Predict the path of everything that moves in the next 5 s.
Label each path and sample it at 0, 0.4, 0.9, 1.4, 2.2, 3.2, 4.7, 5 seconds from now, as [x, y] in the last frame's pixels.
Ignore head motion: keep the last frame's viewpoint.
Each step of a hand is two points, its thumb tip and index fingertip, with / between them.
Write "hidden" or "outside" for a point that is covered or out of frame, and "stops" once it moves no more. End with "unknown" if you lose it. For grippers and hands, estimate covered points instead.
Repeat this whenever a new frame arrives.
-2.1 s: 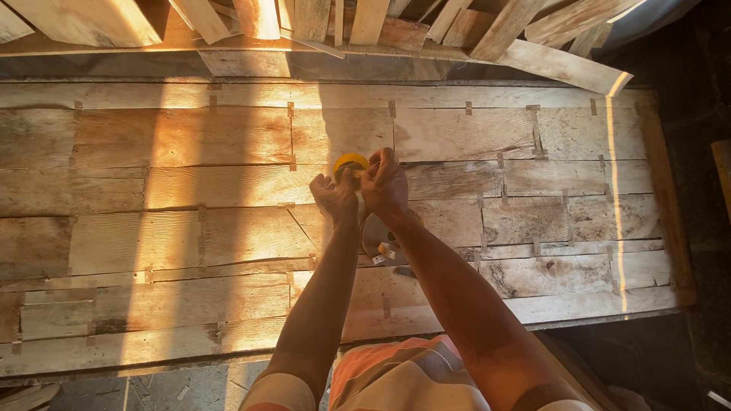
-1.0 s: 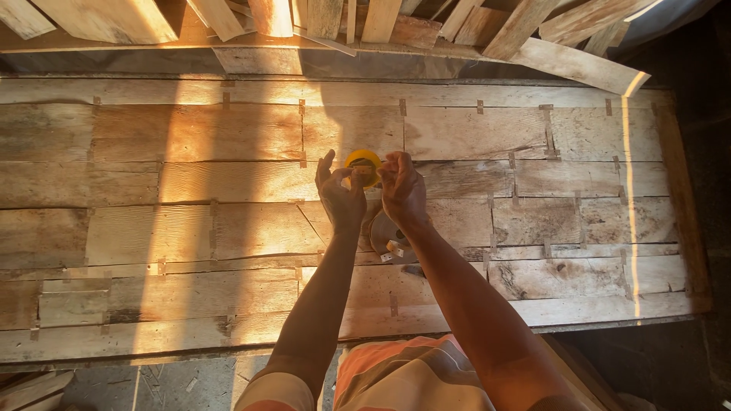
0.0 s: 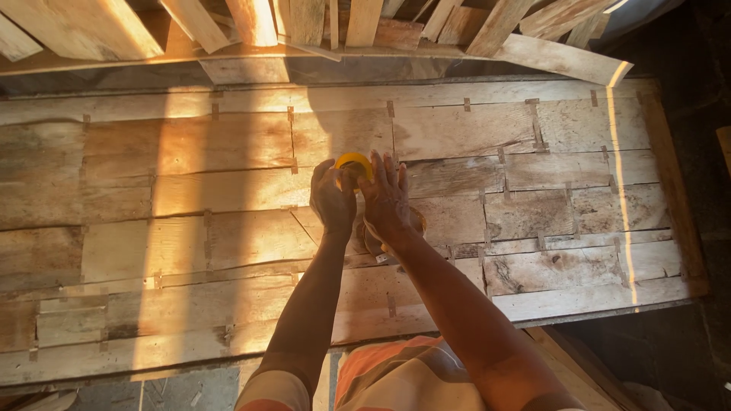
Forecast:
small strip of brown tape: [354, 179] [378, 180] [432, 213] [574, 253] [629, 216] hidden hidden hidden
left hand: [346, 171]/[344, 174] [372, 184]/[373, 184] [428, 210]/[430, 209] [430, 270]/[418, 265] [436, 279]/[422, 271] [434, 278]/[419, 270] [433, 271]/[420, 275] [425, 277]/[413, 283]
right hand: [367, 200]/[360, 179] [382, 188]/[386, 180] [442, 205]/[440, 209] [575, 255]/[573, 254] [636, 218]/[634, 221] [616, 202]/[617, 207] [601, 132]/[599, 131] [589, 132]/[590, 130]

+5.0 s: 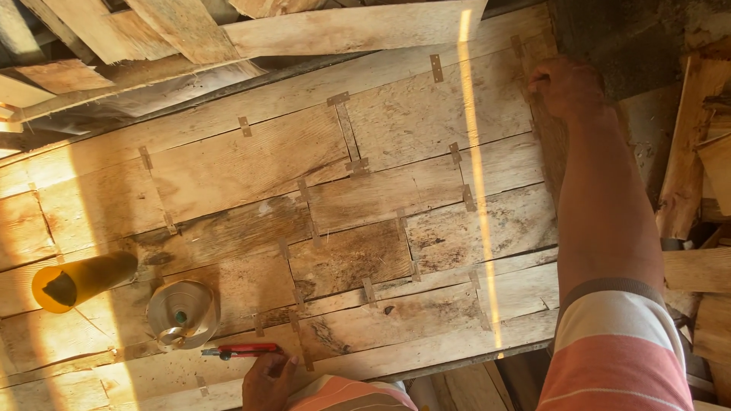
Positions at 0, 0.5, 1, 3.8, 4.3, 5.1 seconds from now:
red utility knife: [242, 351] [242, 351] [242, 351] [408, 356] [493, 343] [498, 347]
right hand: [530, 88]/[534, 83] [527, 92]/[534, 86] [580, 34]/[570, 37] [373, 371]/[386, 358] [453, 345]/[464, 338] [483, 337]/[481, 328]

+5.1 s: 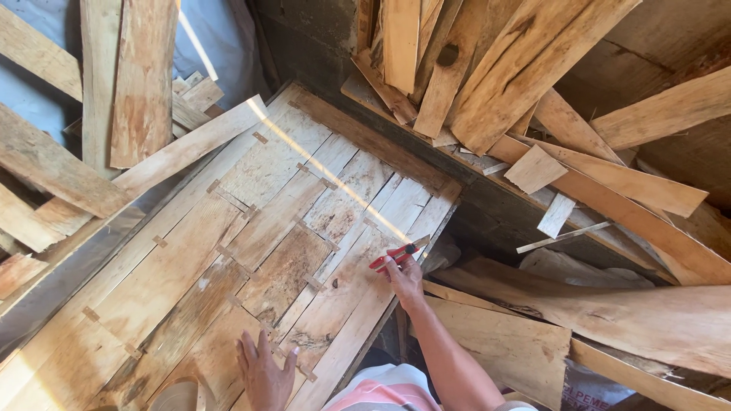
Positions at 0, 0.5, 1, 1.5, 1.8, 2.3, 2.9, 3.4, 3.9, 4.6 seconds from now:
red utility knife: [399, 255] [397, 259] [395, 260] [393, 258] [391, 258] [396, 241] [372, 229] [363, 229] [362, 227] [357, 230]
left hand: [294, 348]/[261, 330] [305, 347]/[268, 327] [315, 350]/[271, 327] [324, 359]/[274, 324] [324, 361]/[274, 323] [322, 363]/[273, 322] [322, 359]/[275, 317] stops
right hand: [387, 256]/[386, 255] [389, 258]/[387, 258] [388, 257]/[385, 257] [388, 254]/[386, 254] [384, 257]/[385, 255] [392, 239]/[394, 239] [369, 228]/[370, 228] [359, 230]/[360, 232] stops

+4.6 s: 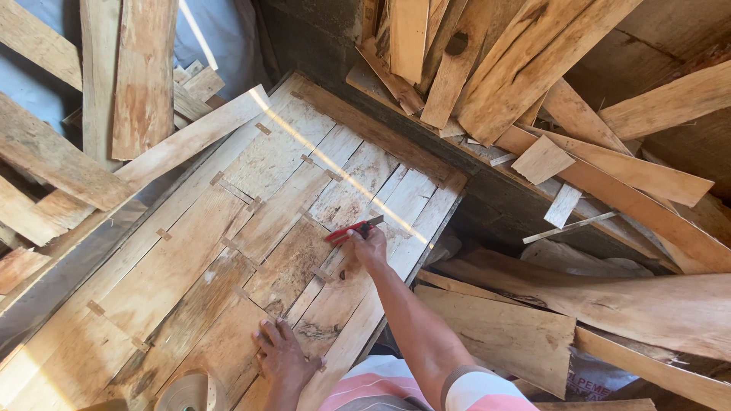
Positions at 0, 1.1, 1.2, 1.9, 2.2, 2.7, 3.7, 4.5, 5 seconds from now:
red utility knife: [353, 231] [359, 229] [360, 233] [364, 237] [363, 238] [379, 233] [369, 221] [371, 229] [408, 204]
right hand: [352, 230]/[354, 232] [355, 229]/[357, 225] [354, 232]/[356, 229] [360, 237]/[360, 238] [359, 239]/[359, 240] [374, 230]/[375, 232] [363, 223]/[367, 222] [371, 228]/[373, 228] [402, 202]/[405, 204]

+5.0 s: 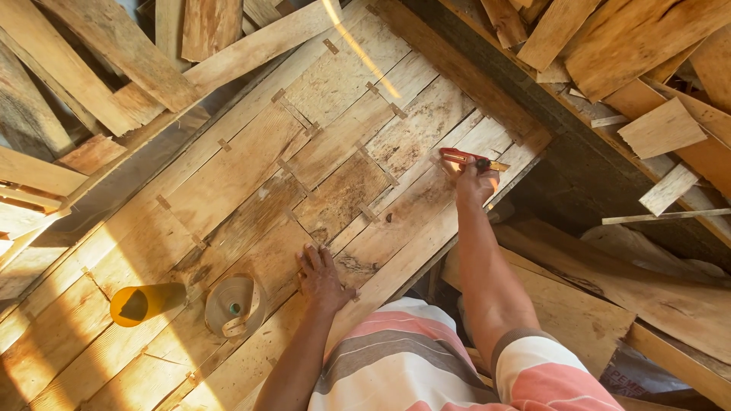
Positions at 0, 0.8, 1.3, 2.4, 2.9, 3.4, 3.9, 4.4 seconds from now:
red utility knife: [472, 160] [471, 160] [470, 167] [478, 168] [465, 159] [459, 155] [497, 179] [498, 188]
right hand: [466, 157]/[469, 159] [467, 159]/[471, 160] [471, 167]/[476, 168] [471, 166]/[472, 168] [462, 160]/[465, 162] [458, 157]/[464, 156] [489, 177]/[492, 179] [494, 186]/[498, 190]

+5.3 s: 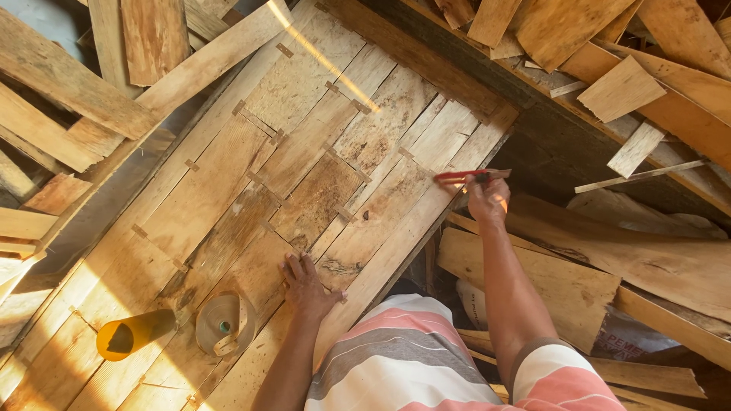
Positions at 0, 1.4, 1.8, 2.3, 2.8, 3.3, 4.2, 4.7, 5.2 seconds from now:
red utility knife: [471, 176] [522, 135] [504, 125] [504, 125] [478, 103] [472, 98] [395, 103] [385, 101] [383, 95]
right hand: [474, 177]/[479, 180] [518, 130]/[520, 135] [508, 124]/[513, 125] [503, 117]/[505, 120] [480, 98]/[484, 104] [468, 94]/[472, 99] [398, 103]/[401, 103] [387, 98]/[385, 97] [383, 94]/[387, 94]

